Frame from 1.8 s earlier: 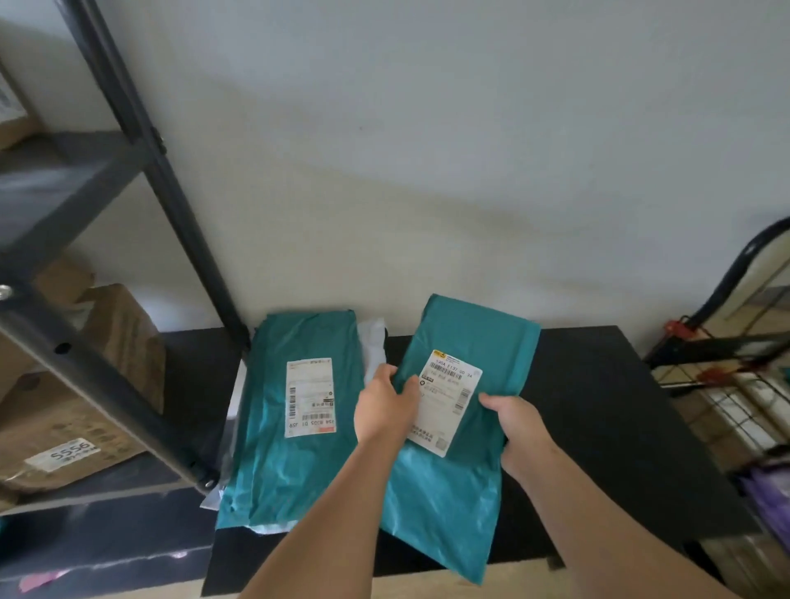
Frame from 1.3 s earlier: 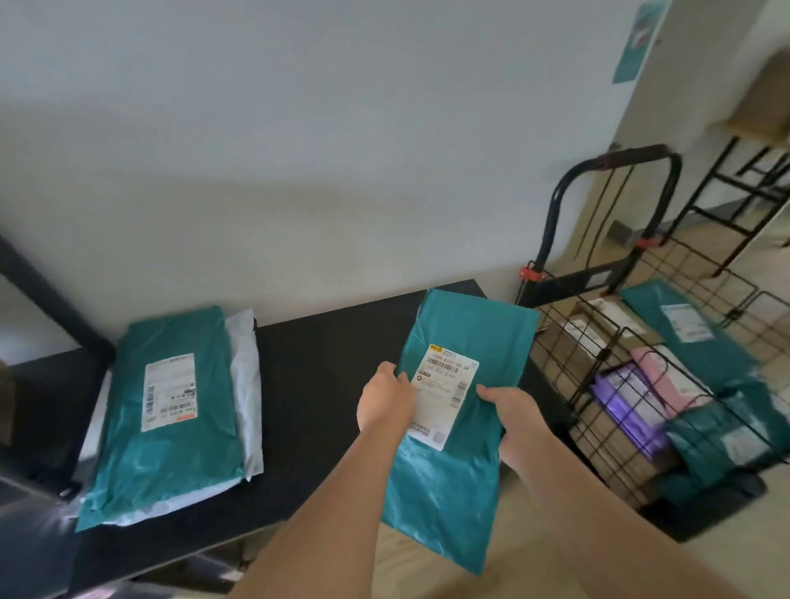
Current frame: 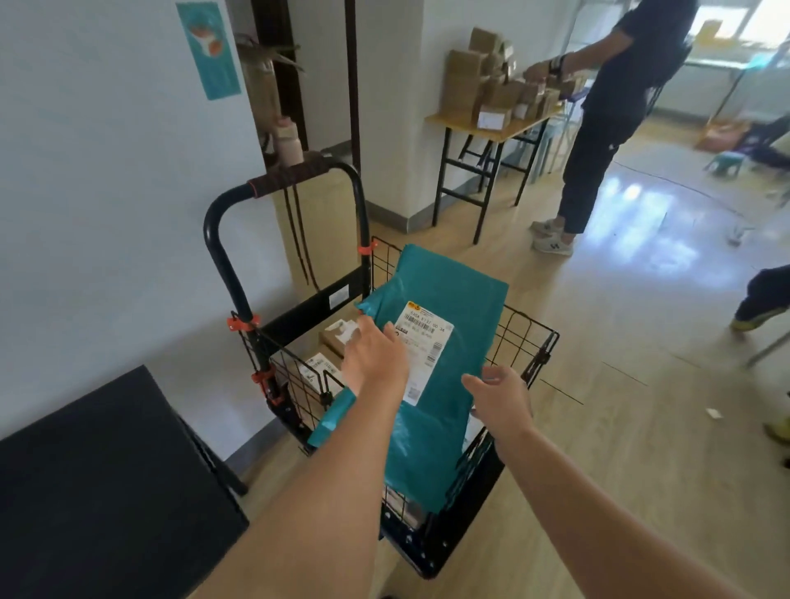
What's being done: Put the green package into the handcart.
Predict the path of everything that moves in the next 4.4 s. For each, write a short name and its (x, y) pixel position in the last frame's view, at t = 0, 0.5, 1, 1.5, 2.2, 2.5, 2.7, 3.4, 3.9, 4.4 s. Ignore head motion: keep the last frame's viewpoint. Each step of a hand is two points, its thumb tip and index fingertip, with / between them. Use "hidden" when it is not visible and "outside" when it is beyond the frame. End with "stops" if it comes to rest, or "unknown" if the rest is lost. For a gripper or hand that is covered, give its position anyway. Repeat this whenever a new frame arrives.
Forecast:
long green mailer with yellow-marked label: (426, 371) (422, 340) (431, 398) (457, 457) (457, 460) (458, 461) (456, 459) (447, 450) stops
left hand: (384, 322)/(367, 323) (415, 299)/(410, 297) (424, 343)/(421, 342) (443, 403)/(446, 404) (432, 410)/(429, 407) (431, 416)/(428, 409) (431, 417)/(431, 411) (418, 405)/(418, 403) (379, 407)/(378, 407) outside/(275, 577)
right hand: (464, 371)/(472, 368) (461, 311)/(462, 293) (455, 338)/(431, 323) (462, 381)/(458, 389) (460, 392)/(447, 389) (461, 391)/(448, 391) (462, 389)/(452, 392) (445, 366)/(444, 371) (396, 371)/(396, 375) (329, 501)/(331, 502)

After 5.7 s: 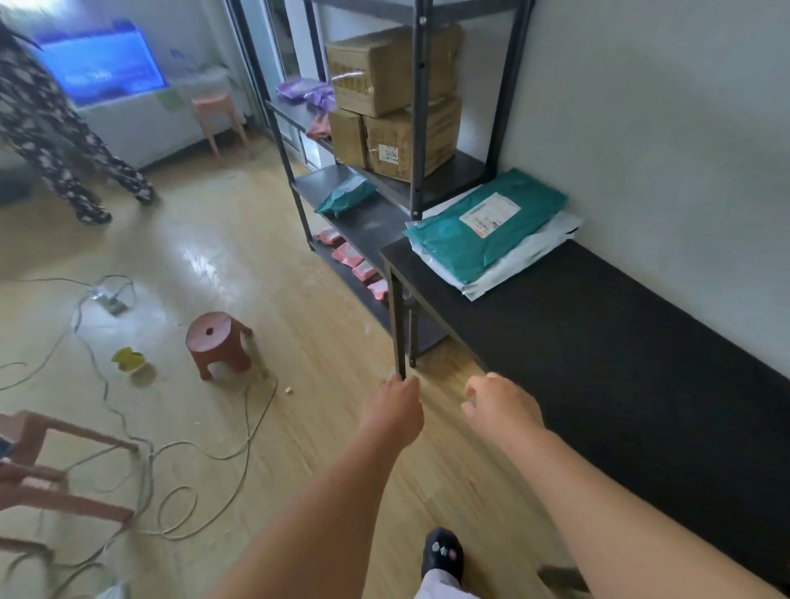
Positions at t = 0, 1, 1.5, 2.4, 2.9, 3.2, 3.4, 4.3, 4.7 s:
large green mailer with orange-marked label: (488, 222) (488, 222) (488, 222) (483, 224) (496, 189) (502, 211) (520, 233) (698, 507) outside
left hand: (413, 397)/(414, 385) (442, 245)/(443, 249) (454, 211)/(455, 204) (484, 211)/(476, 206) (491, 172)/(496, 173) (508, 194)/(513, 201) (533, 210)/(531, 221) (705, 464)/(692, 466) outside
right hand: (469, 394)/(469, 390) (477, 246)/(479, 248) (479, 222)/(489, 219) (493, 226)/(509, 228) (520, 175)/(529, 159) (540, 197)/(551, 168) (557, 226)/(563, 203) (775, 542)/(768, 533) outside

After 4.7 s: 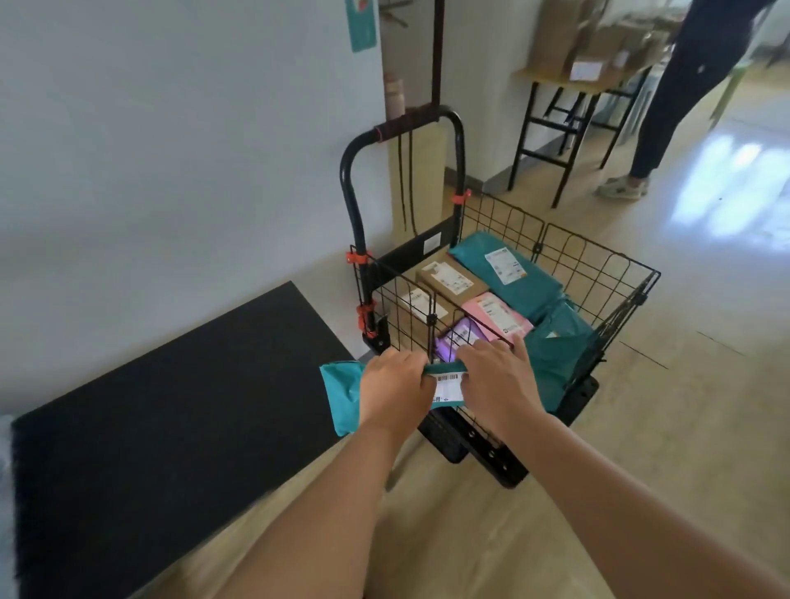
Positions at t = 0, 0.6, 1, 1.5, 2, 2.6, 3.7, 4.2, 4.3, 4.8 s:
large green mailer with orange-marked label: (447, 387) (532, 332) (537, 306) (525, 294) (530, 352) (542, 407) (536, 405) (525, 398) stops
left hand: (428, 362)/(428, 378) (523, 290)/(520, 301) (532, 256)/(531, 264) (531, 247)/(531, 247) (531, 297)/(527, 299) (521, 351)/(520, 351) (524, 350)/(516, 340) (521, 337)/(507, 330) (518, 334)/(505, 328) (491, 349)/(472, 338)
right hand: (462, 375)/(455, 355) (566, 304)/(556, 296) (567, 263)/(563, 258) (568, 236)/(554, 237) (567, 272)/(553, 281) (558, 320)/(546, 330) (549, 318)/(530, 321) (536, 303)/(526, 309) (532, 302)/(523, 307) (496, 307)/(495, 311)

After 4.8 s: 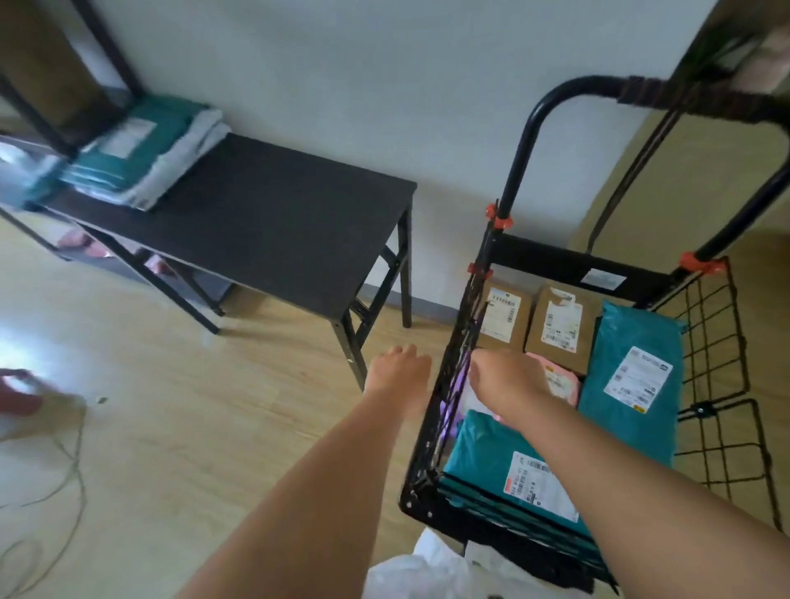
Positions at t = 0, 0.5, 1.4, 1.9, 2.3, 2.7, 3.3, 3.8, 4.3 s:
left hand: (417, 383)/(424, 358) (256, 401)/(265, 380) (55, 361)/(73, 342) (59, 302)/(77, 291) (61, 251)/(76, 243) (35, 199)/(56, 191) (84, 145)/(97, 138) (124, 132)/(118, 121) (120, 126)/(114, 112)
right hand: (480, 365)/(479, 369) (299, 378)/(306, 383) (137, 312)/(145, 306) (129, 252)/(137, 254) (116, 213)/(123, 215) (91, 178)/(100, 181) (127, 145)/(150, 141) (165, 134)/(186, 127) (141, 133)/(174, 125)

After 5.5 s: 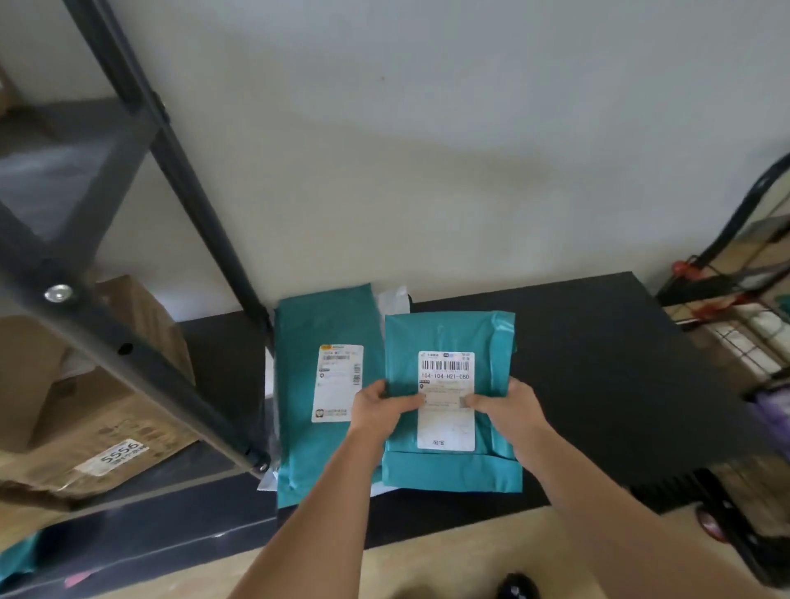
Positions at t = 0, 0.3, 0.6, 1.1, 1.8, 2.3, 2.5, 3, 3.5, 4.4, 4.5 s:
small green mailer with folded end: (449, 401) (524, 410) (638, 443) outside outside outside outside outside outside (769, 511) (769, 511)
left hand: (425, 401)/(409, 389) (515, 407)/(493, 390) (663, 443)/(627, 419) outside outside outside outside outside outside outside outside
right hand: (462, 407)/(467, 385) (562, 416)/(569, 398) (729, 462)/(729, 445) outside outside outside outside outside outside outside outside

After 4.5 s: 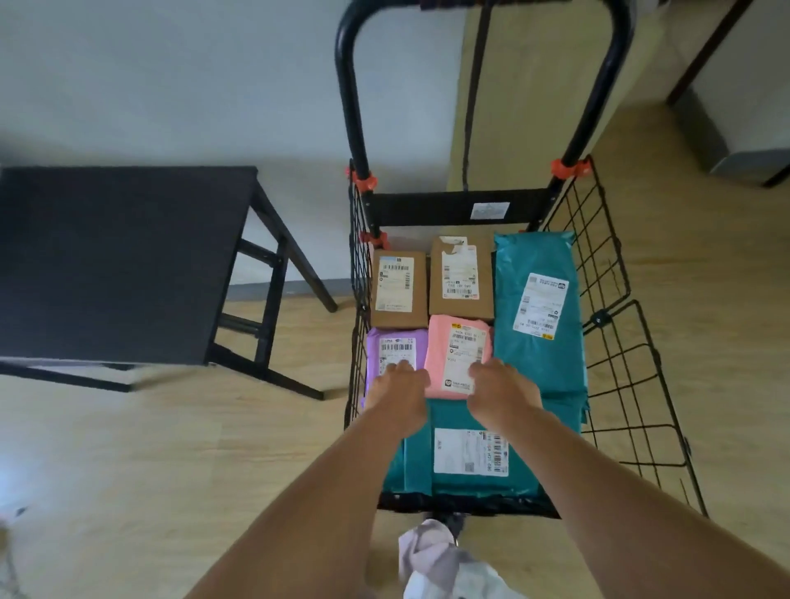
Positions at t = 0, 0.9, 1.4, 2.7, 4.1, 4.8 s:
left hand: (411, 399)/(427, 376) (107, 463)/(122, 425) outside outside outside outside
right hand: (481, 394)/(473, 377) (160, 422)/(165, 395) outside outside outside outside

